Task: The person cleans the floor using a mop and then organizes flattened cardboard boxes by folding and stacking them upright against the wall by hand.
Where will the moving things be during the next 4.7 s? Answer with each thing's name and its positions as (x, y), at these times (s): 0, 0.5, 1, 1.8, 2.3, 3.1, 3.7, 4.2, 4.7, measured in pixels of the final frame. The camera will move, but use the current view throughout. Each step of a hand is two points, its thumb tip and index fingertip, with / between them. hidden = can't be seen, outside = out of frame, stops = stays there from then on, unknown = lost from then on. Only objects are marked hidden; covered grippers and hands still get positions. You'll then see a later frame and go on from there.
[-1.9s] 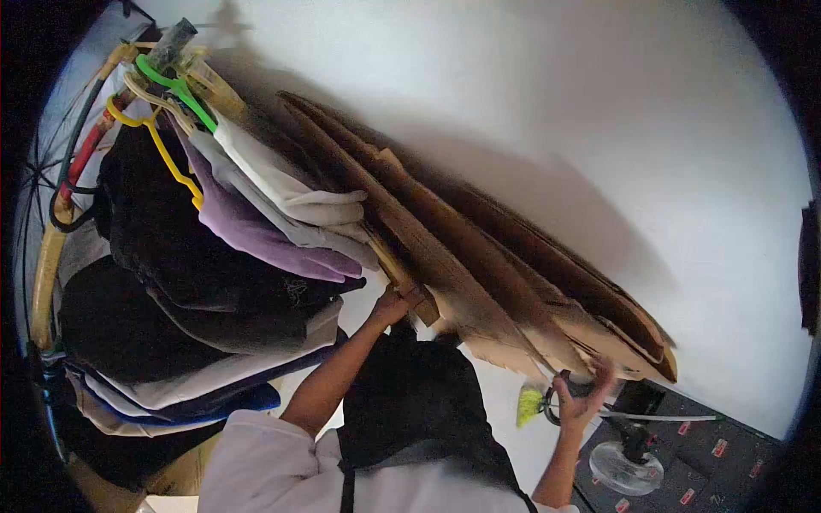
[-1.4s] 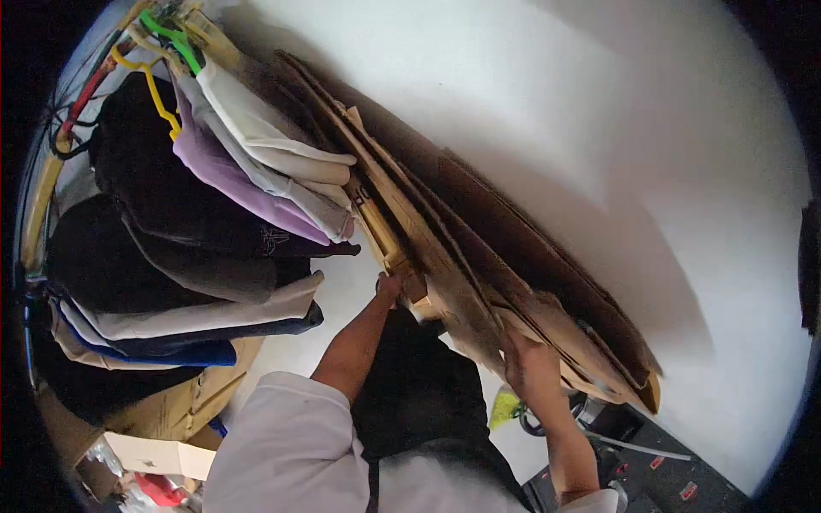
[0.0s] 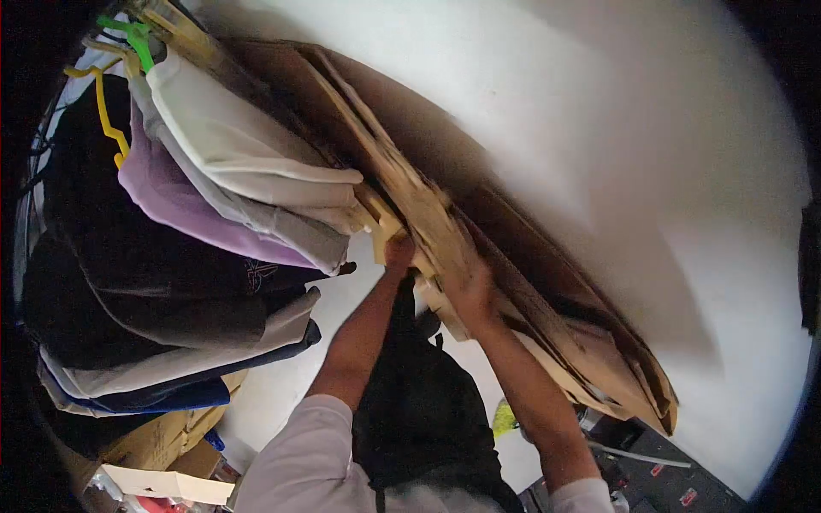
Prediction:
large dark brown folded cardboard box: (526, 263) (526, 263) (526, 263) (628, 383) (616, 407) (581, 349) (554, 328) (542, 272) (535, 279)
torn brown cardboard sheet: (410, 205) (395, 225) (410, 341) stops
tan printed flattened box with orange sticker: (564, 366) (564, 366) (564, 366) (552, 375) (576, 419) (541, 385) (498, 362) (496, 336) (499, 335)
narrow yellowish folded cardboard: (382, 218) (395, 258) (378, 330) stops
left hand: (421, 243)/(410, 235) (412, 258)/(416, 264) (406, 291)/(393, 295) (652, 415)/(677, 394) (630, 430)/(634, 426) (641, 411)/(647, 399) (623, 382)/(630, 376) (610, 304)/(627, 293) (585, 322)/(621, 300)
right hand: (446, 260)/(451, 240) (474, 303)/(481, 289) (524, 445)/(534, 444) (605, 409)/(609, 404) (589, 424)/(590, 417) (587, 400)/(588, 393) (553, 364)/(558, 357) (538, 324)/(539, 315) (546, 340)/(546, 334)

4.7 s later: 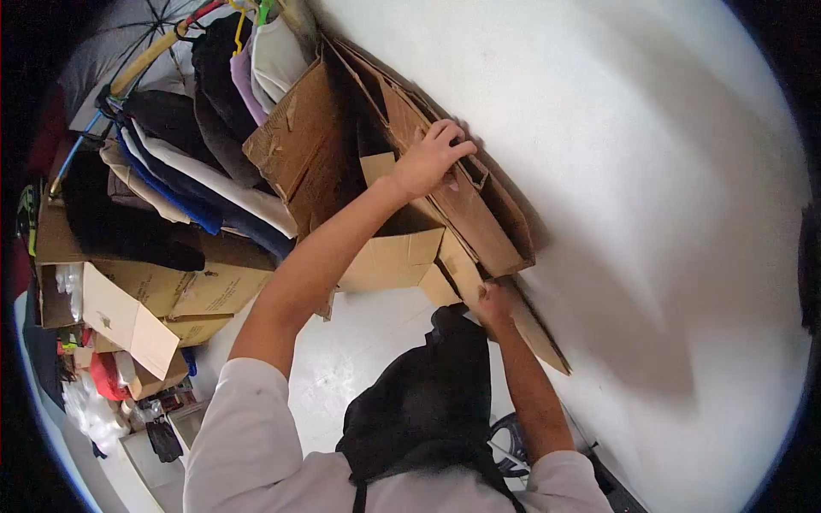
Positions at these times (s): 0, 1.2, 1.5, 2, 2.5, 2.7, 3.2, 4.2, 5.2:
tan printed flattened box with orange sticker: (430, 250) (420, 285) (443, 287) (448, 281) (453, 289) (459, 295) stops
left hand: (454, 173)/(476, 145) (447, 284)/(445, 288) (480, 262)/(481, 266) (484, 264)/(487, 268) (332, 276)/(336, 278) (406, 238)/(428, 245) (339, 300)/(349, 311) (269, 354)/(274, 356) (256, 314)/(260, 315)
right hand: (483, 282)/(487, 281) (476, 307)/(500, 290) (498, 344)/(523, 325) (529, 305)/(525, 307) (513, 349)/(532, 349) (475, 395)/(495, 397) (444, 388)/(464, 392) (411, 305)/(436, 304) (381, 409)/(400, 422)

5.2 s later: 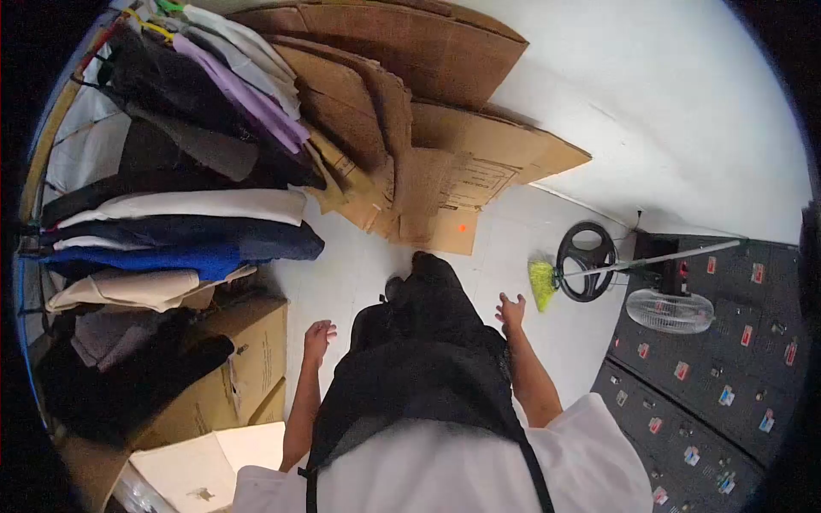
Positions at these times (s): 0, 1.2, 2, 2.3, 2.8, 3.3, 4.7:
tan printed flattened box with orange sticker: (468, 173) (468, 173) (468, 173) (468, 173) (468, 173) (457, 165) (433, 203)
left hand: (330, 319)/(332, 318) (379, 299)/(379, 299) (574, 287)/(562, 287) (563, 302)/(549, 303) (554, 307)/(541, 307) (510, 341)/(502, 344) (457, 282)/(449, 281)
right hand: (503, 290)/(521, 289) (603, 280)/(605, 278) (700, 253)/(696, 259) (694, 262)/(700, 254) (677, 216)/(674, 213) (558, 152)/(560, 128) (486, 195)/(478, 185)

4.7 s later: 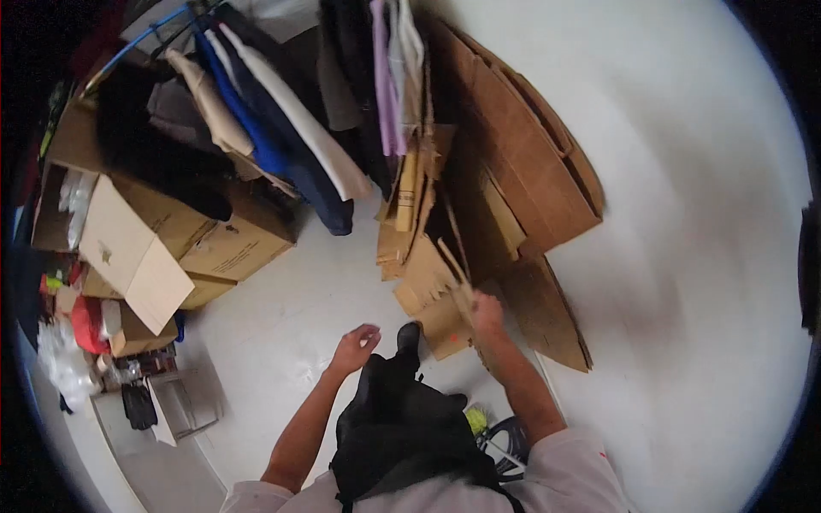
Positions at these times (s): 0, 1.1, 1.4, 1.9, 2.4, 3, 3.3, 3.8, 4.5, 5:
torn brown cardboard sheet: (430, 167) (406, 143) (413, 136) (413, 146) (438, 138) stops
tan printed flattened box with orange sticker: (452, 289) (467, 309) (477, 317) (485, 318) (437, 298) (419, 309) (412, 292) (444, 307) (402, 306) (363, 293)
left hand: (380, 333)/(378, 328) (417, 180)/(405, 156) (412, 179)/(401, 155) (405, 194)/(395, 171) (443, 232)/(449, 196) (423, 247)/(430, 243) (415, 204)/(426, 203) (445, 186)/(450, 181) (394, 280)/(408, 264) (360, 249)/(363, 234)
right hand: (474, 307)/(477, 295) (537, 332)/(536, 321) (553, 348)/(551, 339) (544, 336)/(549, 332) (478, 356)/(477, 353) (451, 344)/(449, 341) (449, 330)/(447, 314) (546, 375)/(538, 359) (486, 279)/(487, 266) (461, 359)/(482, 350)

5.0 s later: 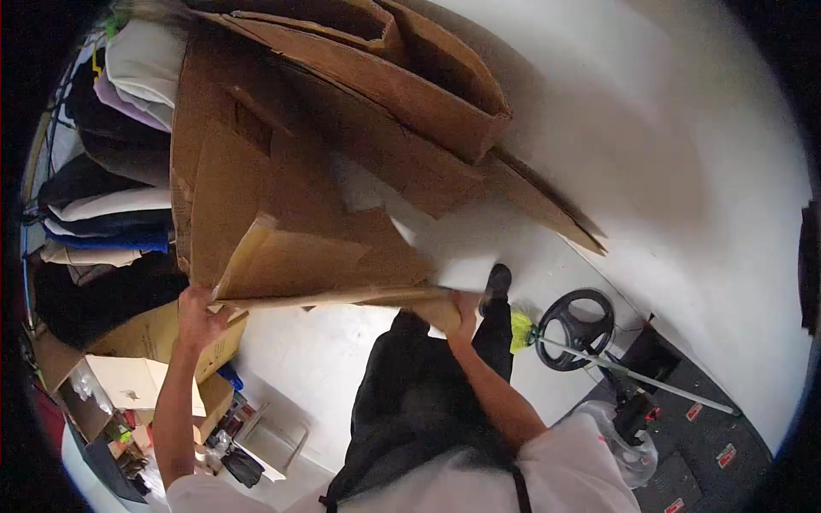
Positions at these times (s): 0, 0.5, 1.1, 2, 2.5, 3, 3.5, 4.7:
torn brown cardboard sheet: (231, 167) (231, 167) (231, 167) (217, 165) (203, 160) (217, 171) (208, 178) (183, 195)
tan printed flattened box with orange sticker: (333, 269) (287, 292) (299, 221) (328, 151) (298, 167) (352, 179) (340, 152) (332, 146)
left hand: (233, 303)/(226, 286) (252, 299)/(243, 297) (277, 249)/(278, 236) (246, 165)/(242, 172) (247, 184)/(241, 180) (245, 204)/(234, 199) (238, 211)/(231, 205) (216, 226)/(213, 214)
right hand: (439, 310)/(460, 286) (257, 203)/(271, 200) (266, 217)/(296, 170) (360, 77)/(350, 72) (346, 84)/(334, 76) (368, 118)/(366, 109) (368, 83)/(358, 77) (412, 160)/(411, 138)

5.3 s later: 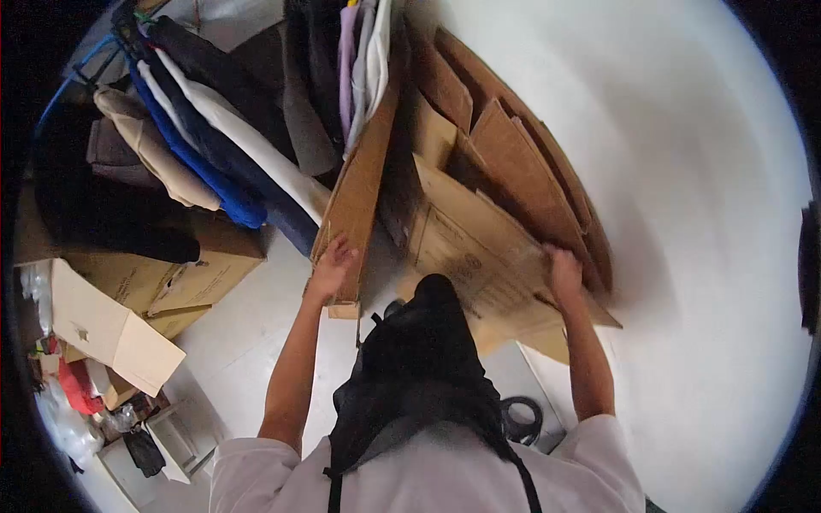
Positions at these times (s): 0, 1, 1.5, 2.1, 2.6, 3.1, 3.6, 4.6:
torn brown cardboard sheet: (359, 192) (394, 206) (397, 198) (431, 186) (451, 178) (441, 179) (435, 200) (435, 200)
tan printed flattened box with orange sticker: (488, 256) (475, 256) (440, 251) (489, 251) (494, 261) (497, 296) stops
left hand: (357, 249)/(344, 231) (395, 270)/(383, 254) (410, 270)/(405, 260) (473, 212)/(473, 210) (511, 177)/(508, 175) (473, 190)/(469, 191) (353, 238)/(357, 240) (297, 307)/(297, 308)
right hand: (545, 264)/(547, 250) (530, 273)/(538, 270) (476, 266)/(479, 265) (511, 247)/(511, 241) (533, 224)/(532, 218) (531, 245)/(551, 220) (474, 333)/(502, 339) (449, 382)/(458, 384)

